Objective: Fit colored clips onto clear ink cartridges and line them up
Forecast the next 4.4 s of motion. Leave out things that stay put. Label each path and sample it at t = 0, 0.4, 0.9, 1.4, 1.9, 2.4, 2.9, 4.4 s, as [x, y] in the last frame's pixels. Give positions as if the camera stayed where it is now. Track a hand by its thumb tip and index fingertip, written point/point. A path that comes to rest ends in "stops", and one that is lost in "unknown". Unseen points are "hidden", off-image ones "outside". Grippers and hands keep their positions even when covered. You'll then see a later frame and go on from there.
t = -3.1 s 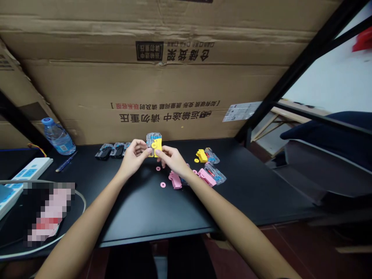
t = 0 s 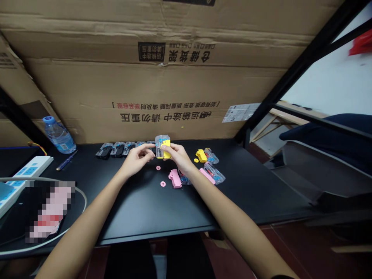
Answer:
clear ink cartridge: [184, 178] [184, 178] [184, 178] [184, 178] [184, 178] [184, 178] [181, 170] [153, 153]
left hand: [154, 154]/[156, 147] [152, 153]/[154, 151] [154, 157]/[156, 158] [155, 164]/[159, 166] [158, 168]/[151, 151] [152, 163]/[155, 155] [157, 164]/[158, 165] [152, 148]/[153, 150]
right hand: [161, 145]/[159, 147] [169, 147]/[172, 144] [170, 149]/[170, 147] [168, 154]/[161, 150] [164, 157]/[158, 150] [175, 143]/[181, 156] [163, 156]/[171, 164] [162, 146]/[161, 145]

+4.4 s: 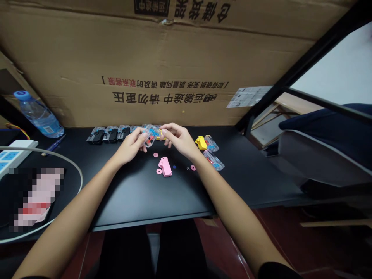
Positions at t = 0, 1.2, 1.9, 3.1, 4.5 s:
clear ink cartridge: [150, 135] [144, 155] hidden hidden [141, 159]
pink clip: [165, 166] [167, 156] [171, 147] [162, 138] [162, 141]
left hand: [149, 133]/[150, 136] [146, 152]/[137, 154] [159, 155]/[159, 155] [157, 153]/[154, 154] [155, 142]/[155, 141]
right hand: [160, 131]/[159, 130] [165, 160]/[167, 156] [169, 151]/[170, 149] [161, 133]/[162, 138] [155, 136]/[154, 143]

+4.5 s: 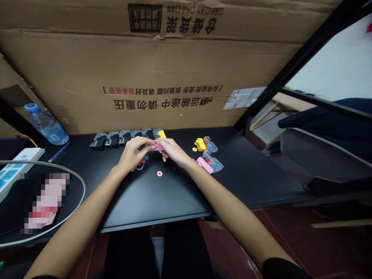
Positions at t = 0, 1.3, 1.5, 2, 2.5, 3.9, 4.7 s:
pink clip: [159, 145] [154, 141] [164, 133] [160, 135] [155, 148] [158, 150] [159, 148]
left hand: [154, 146]/[154, 145] [152, 144]/[151, 134] [156, 157]/[155, 158] [161, 168]/[158, 169] [149, 144]/[155, 144] [152, 148]/[155, 147] [154, 150]/[157, 144]
right hand: [155, 140]/[154, 147] [152, 143]/[149, 138] [162, 131]/[160, 129] [159, 133]/[158, 133] [151, 142]/[150, 145] [154, 144]/[152, 148] [155, 140]/[156, 146]

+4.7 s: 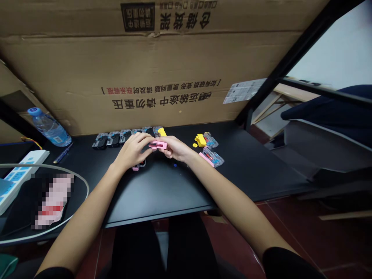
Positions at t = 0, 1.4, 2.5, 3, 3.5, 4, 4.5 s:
clear ink cartridge: [141, 164] [144, 136] stops
pink clip: [159, 145] [159, 131] [154, 134] [154, 135] [154, 136] stops
left hand: [155, 148]/[157, 142] [151, 140]/[147, 134] [148, 134]/[146, 137] [148, 136]/[147, 136] stops
right hand: [156, 138]/[156, 144] [158, 129]/[156, 127] [153, 136]/[150, 128] [154, 135]/[152, 130] [154, 137]/[155, 135] [153, 138]/[156, 137] [153, 139]/[157, 139]

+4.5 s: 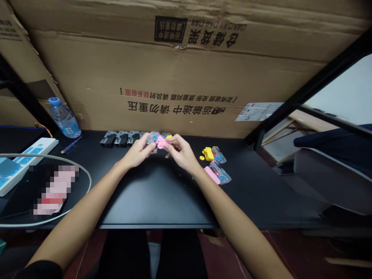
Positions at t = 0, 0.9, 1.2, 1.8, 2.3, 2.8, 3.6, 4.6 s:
clear ink cartridge: [153, 139] [153, 140] [153, 140] [153, 142] [160, 136] stops
left hand: [158, 142]/[156, 143] [157, 141]/[157, 131] [158, 140]/[157, 132] [157, 140]/[157, 132] [161, 140]/[158, 145] [162, 143]/[159, 142] [159, 141]/[158, 142] [160, 143]/[161, 141]
right hand: [163, 145]/[166, 145] [165, 144]/[158, 132] [162, 148]/[160, 131] [161, 149]/[158, 135] [166, 142]/[168, 150] [167, 138]/[168, 148] [162, 144]/[160, 145] [162, 144]/[163, 146]

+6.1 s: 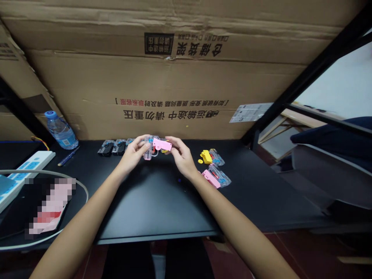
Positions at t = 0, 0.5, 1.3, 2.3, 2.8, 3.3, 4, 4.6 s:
clear ink cartridge: [151, 146] [156, 141] [154, 140] [157, 140] [155, 140] [151, 139] [155, 139] [151, 140]
left hand: [152, 143]/[152, 136] [157, 150]/[155, 146] [156, 148]/[155, 149] [157, 149]/[155, 148] [155, 148]/[153, 147] [159, 151]/[154, 152] [153, 146]/[152, 145] [157, 149]/[156, 149]
right hand: [170, 147]/[164, 137] [166, 143]/[164, 138] [166, 143]/[163, 146] [157, 153]/[156, 152] [178, 136]/[175, 136] [156, 152]/[156, 153] [170, 139]/[169, 143] [158, 150]/[156, 150]

